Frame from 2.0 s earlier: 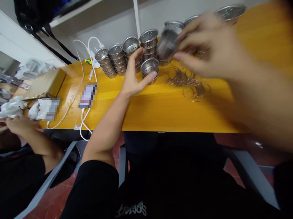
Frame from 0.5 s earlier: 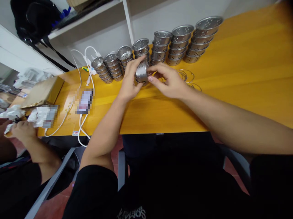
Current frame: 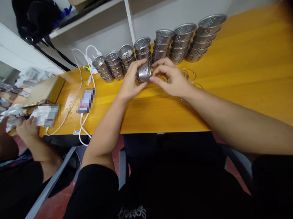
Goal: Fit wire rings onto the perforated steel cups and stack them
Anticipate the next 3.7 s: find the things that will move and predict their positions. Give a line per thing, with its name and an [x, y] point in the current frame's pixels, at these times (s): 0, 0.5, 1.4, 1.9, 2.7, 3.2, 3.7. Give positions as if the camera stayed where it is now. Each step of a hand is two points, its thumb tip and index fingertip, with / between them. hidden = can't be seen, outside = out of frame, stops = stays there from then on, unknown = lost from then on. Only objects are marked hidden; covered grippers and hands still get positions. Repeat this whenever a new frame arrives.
perforated steel cup: [144, 72] [144, 71] [139, 67] [140, 67] [151, 70] stops
stack of perforated steel cups: [145, 80] [145, 80] [145, 80] [145, 80] [150, 83] stops
thin wire ring: hidden hidden hidden [172, 76] [152, 68] hidden hidden
left hand: [149, 85]/[146, 61] [148, 84]/[144, 62] [141, 75]/[134, 59] [142, 75]/[136, 60] [154, 82]/[149, 60] [155, 90]/[148, 63] [151, 91]/[147, 69]
right hand: [150, 81]/[148, 78] [151, 78]/[151, 76] [156, 84]/[156, 83] [172, 75]/[171, 74] [145, 87]/[141, 75] [148, 89]/[145, 64] [149, 89]/[146, 75]

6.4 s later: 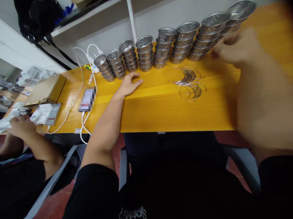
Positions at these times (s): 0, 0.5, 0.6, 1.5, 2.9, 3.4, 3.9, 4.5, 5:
stack of perforated steel cups: [230, 29] [224, 34] stops
perforated steel cup: [101, 61] [101, 61] [101, 61] [101, 61] hidden [95, 58] [96, 57] [90, 43] [158, 76]
thin wire ring: hidden hidden hidden hidden hidden hidden [179, 65] [179, 67] [186, 68]
left hand: [141, 81]/[140, 76] [142, 82]/[141, 76] [142, 82]/[141, 76] [150, 84]/[151, 78] unknown
right hand: [212, 52]/[209, 56] [192, 61]/[186, 63] [185, 66]/[177, 64] [166, 77]/[161, 72] [171, 74]/[168, 72] [173, 73]/[170, 71] [180, 70]/[179, 70] [182, 71]/[181, 70] [189, 72]/[193, 73]

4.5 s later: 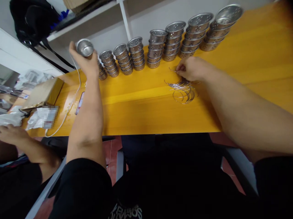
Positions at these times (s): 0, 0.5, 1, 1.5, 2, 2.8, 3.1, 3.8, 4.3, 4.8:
perforated steel cup: [85, 48] [153, 79] [146, 77] [146, 79] [145, 77] [145, 76] [148, 78] stops
thin wire ring: [174, 69] [180, 70] [176, 71] [172, 57] [162, 65] [159, 66] [152, 73] [151, 77] [148, 82] [147, 83]
left hand: [92, 56]/[73, 45] [158, 88]/[152, 71] [153, 87]/[146, 69] [153, 88]/[147, 70] [150, 88]/[145, 68] [149, 86]/[143, 66] [152, 88]/[146, 68] [152, 88]/[149, 71] [153, 89]/[150, 70] [154, 90]/[150, 72]
right hand: [176, 73]/[175, 73] [183, 75]/[187, 75] [177, 71]/[178, 70] [174, 58]/[171, 59] [162, 64]/[163, 65] [155, 68]/[160, 67] [147, 75]/[155, 76] [149, 78]/[151, 77] [150, 86]/[156, 78] [149, 87]/[155, 80]

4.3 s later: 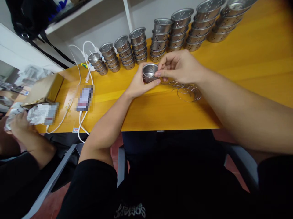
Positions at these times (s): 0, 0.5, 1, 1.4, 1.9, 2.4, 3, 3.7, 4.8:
perforated steel cup: [94, 60] [94, 60] [94, 60] [94, 60] [94, 60] [94, 60] [93, 60] [92, 36] [143, 67]
left hand: [156, 83]/[153, 63] [157, 85]/[153, 66] [156, 85]/[153, 65] [153, 82]/[148, 62] [153, 81]/[149, 59] [115, 57]/[115, 56] [107, 67]/[102, 64] [108, 59]/[102, 47] [148, 77]/[138, 50]
right hand: [153, 79]/[159, 71] [152, 80]/[159, 73] [152, 80]/[158, 76] [153, 74]/[154, 71] [155, 78]/[149, 76] [153, 78]/[153, 76] [154, 80]/[153, 78] [152, 84]/[153, 80] [179, 68]/[176, 62]

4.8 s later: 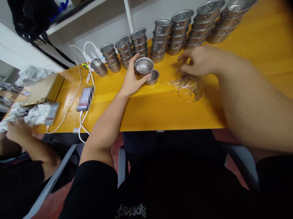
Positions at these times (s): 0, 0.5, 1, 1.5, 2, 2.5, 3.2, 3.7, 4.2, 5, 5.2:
perforated steel cup: [144, 67] [144, 68] [144, 67] [141, 69] [145, 67] [152, 70] [150, 71] [151, 71] [151, 72] [148, 70] [148, 70]
thin wire ring: hidden [178, 69] [177, 62] [175, 54] [162, 57] [156, 63] [155, 68] [151, 73] [150, 75] hidden hidden
left hand: [148, 77]/[138, 51] [149, 78]/[140, 53] [147, 79]/[140, 54] [149, 80]/[141, 59] [150, 76]/[143, 55] [158, 82]/[151, 59] [156, 81]/[153, 65] [157, 84]/[153, 63] [156, 83]/[153, 62] [154, 80]/[149, 59] [154, 80]/[149, 59]
right hand: [179, 68]/[176, 63] [184, 73]/[184, 75] unknown

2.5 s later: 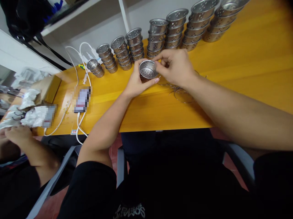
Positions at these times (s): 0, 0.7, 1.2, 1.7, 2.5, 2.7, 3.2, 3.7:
thin wire ring: [152, 63] [151, 69] [147, 74] [146, 75] hidden hidden hidden hidden
left hand: [155, 82]/[147, 59] [152, 81]/[149, 65] [154, 84]/[149, 63] [153, 83]/[149, 62] [150, 80]/[145, 59] [151, 80]/[146, 59] [149, 77]/[143, 57] [146, 79]/[142, 63]
right hand: [148, 65]/[150, 65] [147, 66]/[149, 68] [146, 73]/[154, 69] [144, 75]/[152, 71] [150, 75]/[145, 75] [149, 79]/[143, 76] [147, 74]/[147, 70] [148, 75]/[150, 73]

